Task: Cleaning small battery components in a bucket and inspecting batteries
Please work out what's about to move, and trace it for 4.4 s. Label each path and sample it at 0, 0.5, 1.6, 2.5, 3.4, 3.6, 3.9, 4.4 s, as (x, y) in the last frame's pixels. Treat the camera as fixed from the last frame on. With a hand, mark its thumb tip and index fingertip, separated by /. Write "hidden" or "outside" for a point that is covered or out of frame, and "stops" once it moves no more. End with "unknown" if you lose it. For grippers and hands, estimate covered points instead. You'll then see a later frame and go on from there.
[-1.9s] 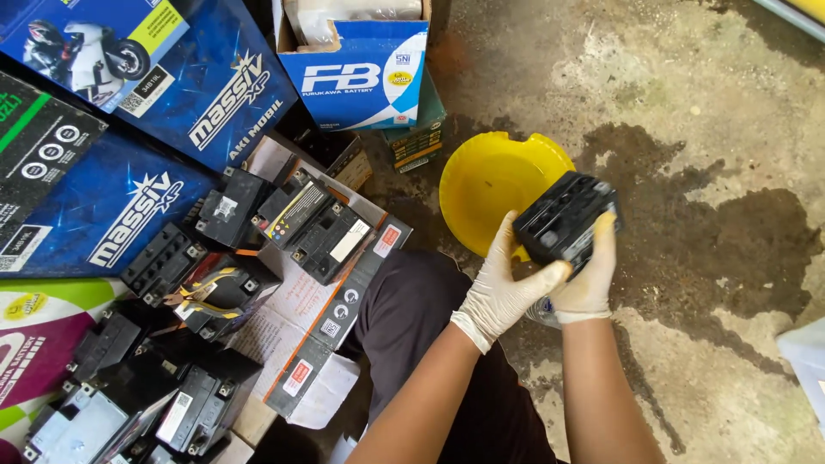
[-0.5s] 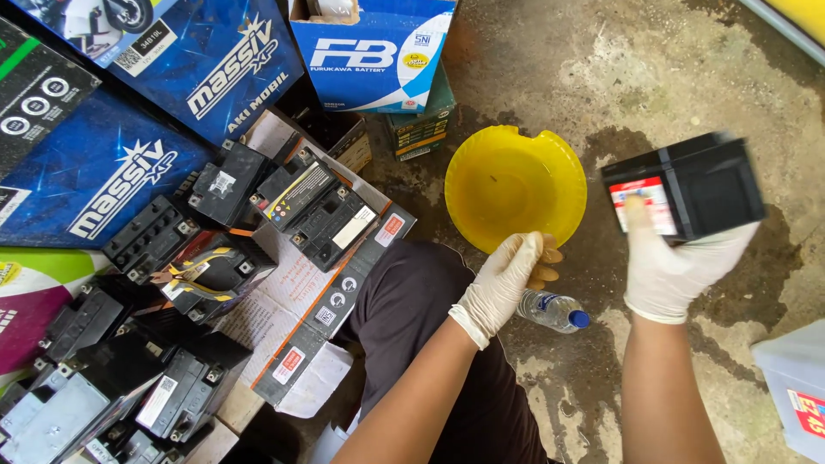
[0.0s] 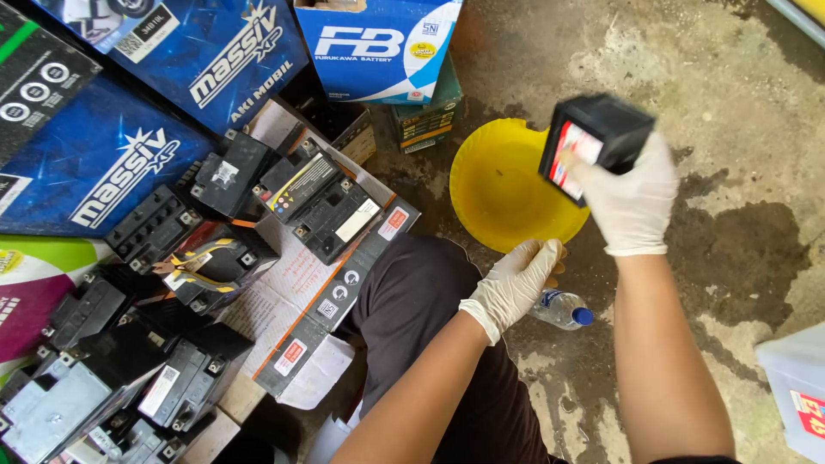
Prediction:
black motorcycle battery with six open cells and red-white label: (594, 147) (592, 144) (579, 176) (319, 243) (100, 251) (149, 227) (242, 190) (307, 188)
yellow and black handled pliers: (196, 267) (196, 267) (196, 267) (196, 267) (289, 249) (376, 223) (409, 217) (443, 210)
left hand: (560, 243)/(565, 257) (567, 260)/(565, 259) (558, 237)/(555, 242) (270, 293)/(238, 243) (88, 293)/(33, 261) (137, 262)/(76, 231) (246, 218)/(192, 187) (320, 224)/(266, 186)
right hand: (563, 157)/(608, 141) (563, 142)/(598, 141) (560, 167)/(588, 159) (356, 287)/(357, 216) (277, 289)/(257, 232) (352, 234)/(340, 226) (398, 203)/(369, 216) (408, 218)/(417, 230)

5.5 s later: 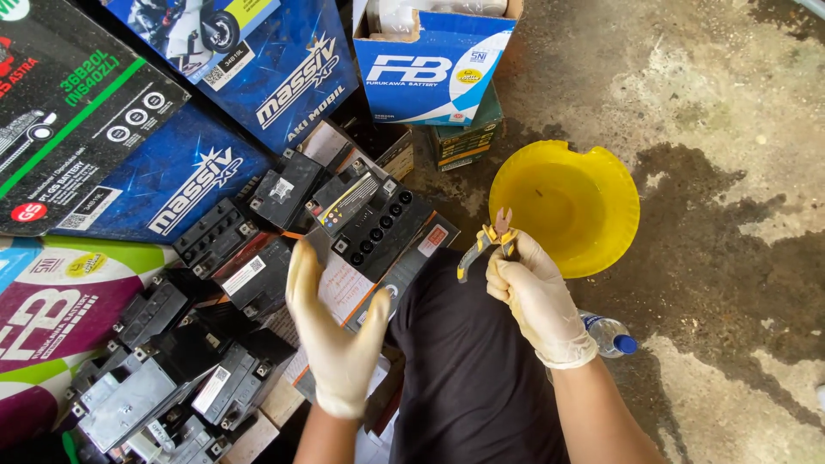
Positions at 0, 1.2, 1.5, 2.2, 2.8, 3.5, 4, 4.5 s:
yellow and black handled pliers: (494, 241) (520, 238) (510, 233) (525, 228) (555, 205) (549, 204) stops
left hand: (382, 291)/(307, 254) (541, 240)/(544, 253) (521, 245)/(527, 266) (541, 242)/(527, 235) (509, 187)/(500, 175) (512, 185)/(506, 174) stops
right hand: (494, 265)/(488, 224) (515, 231)/(514, 234) (508, 227)/(505, 235) (539, 244)/(541, 224) (573, 201)/(572, 196) (566, 200)/(563, 196) (563, 203)/(559, 198) (559, 202)/(558, 197)

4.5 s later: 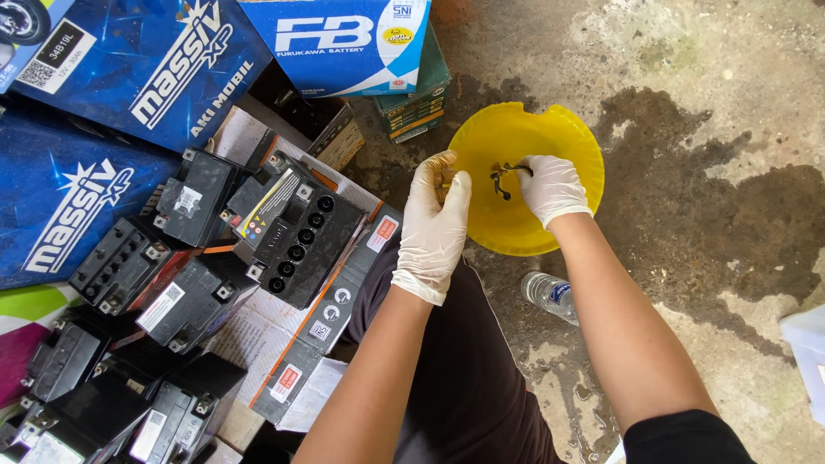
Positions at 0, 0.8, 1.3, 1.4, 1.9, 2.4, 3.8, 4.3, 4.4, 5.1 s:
yellow and black handled pliers: (505, 177) (508, 178) (505, 183) (506, 183) (506, 178) (506, 173) (496, 177) (498, 177) (496, 176) (488, 174)
tiny dark battery fragment: (495, 166) (495, 166) (495, 166) (495, 166) (495, 166) (495, 166) (474, 173) (476, 169) (474, 168) (469, 164)
right hand: (521, 174)/(519, 167) (523, 175)/(521, 168) (522, 178)/(518, 173) (523, 176)/(517, 172) (513, 171)/(516, 170) (507, 195)/(523, 152) (501, 197)/(512, 160) (496, 196)/(517, 161) (494, 196)/(513, 160) (490, 196)/(504, 158)

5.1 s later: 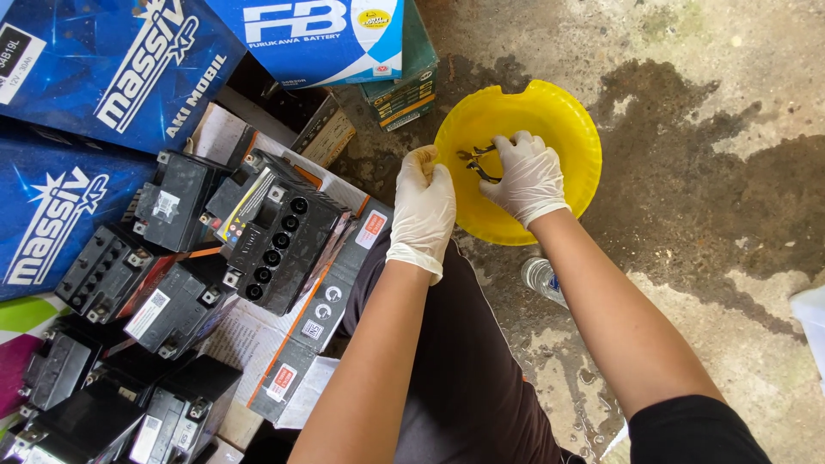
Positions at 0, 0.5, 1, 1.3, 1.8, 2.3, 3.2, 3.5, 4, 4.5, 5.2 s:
right hand: (484, 184)/(497, 144) (485, 182)/(504, 144) (483, 181)/(505, 144) (485, 181)/(507, 144) (480, 180)/(503, 144) (483, 183)/(503, 145) (481, 182)/(492, 140) (476, 184)/(487, 142) (472, 192)/(482, 146) stops

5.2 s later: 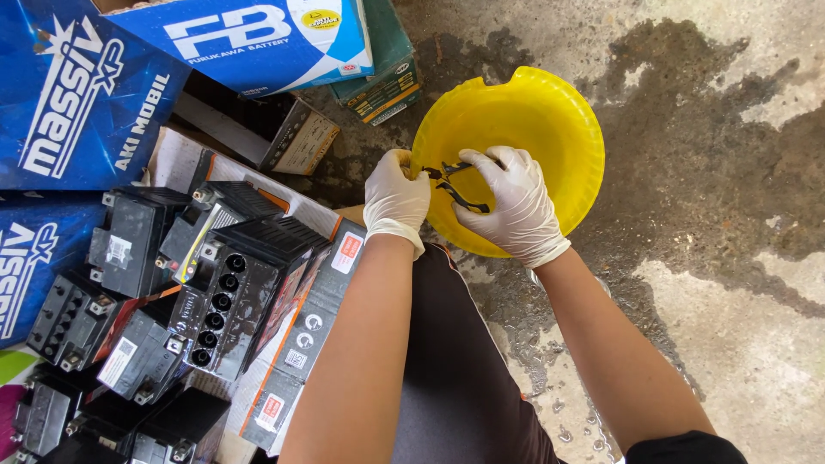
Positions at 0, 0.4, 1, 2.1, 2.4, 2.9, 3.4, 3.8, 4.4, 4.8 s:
yellow and black handled pliers: (452, 182) (453, 182) (454, 178) (457, 176) (463, 173) (464, 174) (461, 233) (370, 456) outside (242, 378)
tiny dark battery fragment: (423, 170) (422, 172) (420, 168) (424, 164) (427, 163) (421, 147) (406, 307) outside outside outside
left hand: (424, 174)/(415, 163) (425, 178)/(416, 166) (421, 173)/(414, 152) (419, 171)/(422, 160) (421, 166)/(423, 161) (419, 154)/(417, 149) (405, 317)/(393, 309) outside outside outside
right hand: (455, 205)/(461, 155) (455, 206)/(461, 155) (460, 201)/(464, 153) (458, 197)/(467, 149) (464, 195)/(474, 146) (465, 198)/(479, 145) (454, 259)/(482, 202) (363, 442)/(365, 391) outside/(252, 409) (271, 394)/(237, 361)

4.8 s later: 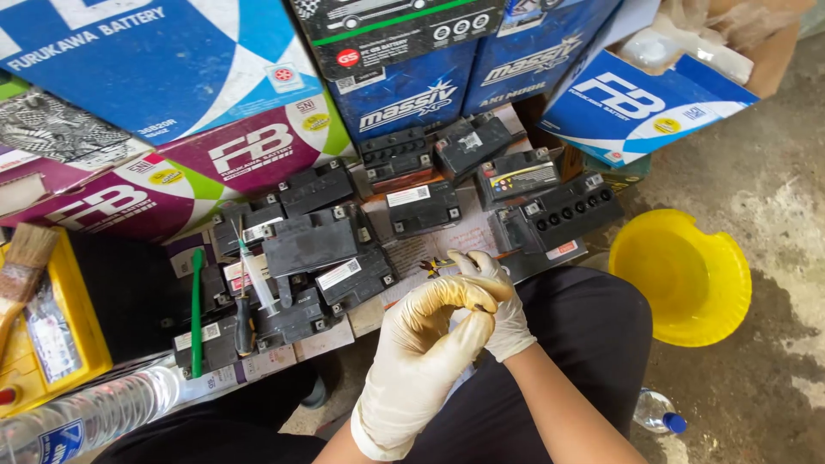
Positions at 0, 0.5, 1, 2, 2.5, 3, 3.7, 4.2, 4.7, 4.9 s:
tiny dark battery fragment: (487, 311) (471, 288) (502, 284) (551, 308) (574, 310) (677, 292) hidden hidden hidden hidden
left hand: (486, 316)/(493, 313) (483, 297)/(479, 298) (500, 288)/(494, 287) (547, 319)/(544, 310) (565, 318)/(566, 315) (661, 324)/(685, 287) (664, 303)/(684, 265) (596, 269)/(598, 226) (561, 253)/(535, 179) (567, 252)/(540, 189)
right hand: (453, 292)/(450, 254) (457, 272)/(454, 245) (510, 302)/(508, 283) (555, 311)/(558, 306) (577, 307)/(584, 304) (685, 295)/(684, 295) outside (817, 259)/outside (633, 270)/(669, 224) (634, 264)/(670, 231)

